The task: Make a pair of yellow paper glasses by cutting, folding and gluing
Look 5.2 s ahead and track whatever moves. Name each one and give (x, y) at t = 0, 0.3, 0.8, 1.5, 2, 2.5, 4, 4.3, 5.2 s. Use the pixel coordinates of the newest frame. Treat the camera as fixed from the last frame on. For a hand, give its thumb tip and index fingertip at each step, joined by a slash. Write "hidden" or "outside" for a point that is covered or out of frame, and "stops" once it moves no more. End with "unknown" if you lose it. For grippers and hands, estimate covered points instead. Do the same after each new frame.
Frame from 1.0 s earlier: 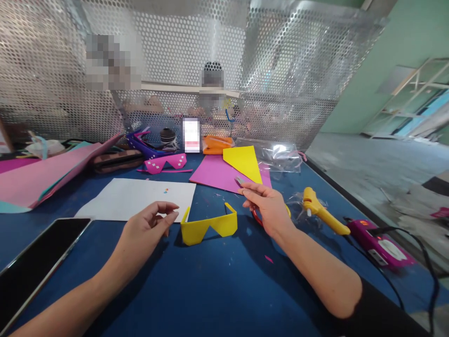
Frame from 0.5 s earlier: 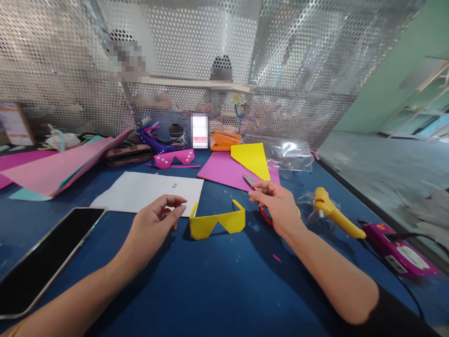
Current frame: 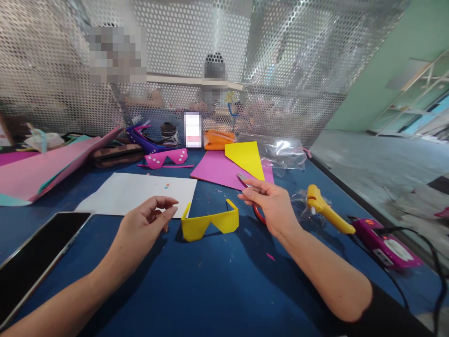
left hand: (179, 207)/(175, 205) (180, 208)/(176, 205) (180, 208)/(175, 205) (180, 207)/(175, 204) (192, 205)/(192, 208) (209, 198)/(207, 201) (207, 206)/(202, 211) (207, 205)/(203, 211) (200, 162)/(198, 159)
right hand: (243, 190)/(243, 182) (245, 189)/(246, 180) (248, 187)/(248, 180) (246, 188)/(247, 180) (247, 195)/(234, 186) (244, 211)/(224, 196) (243, 224)/(217, 202) (246, 216)/(225, 194) (242, 197)/(240, 191)

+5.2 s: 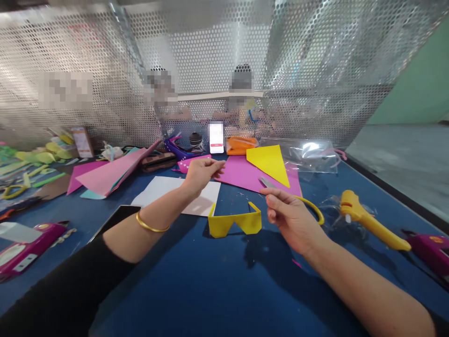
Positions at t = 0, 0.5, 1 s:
left hand: (224, 166)/(222, 163) (217, 171)/(215, 165) (199, 145)/(200, 148)

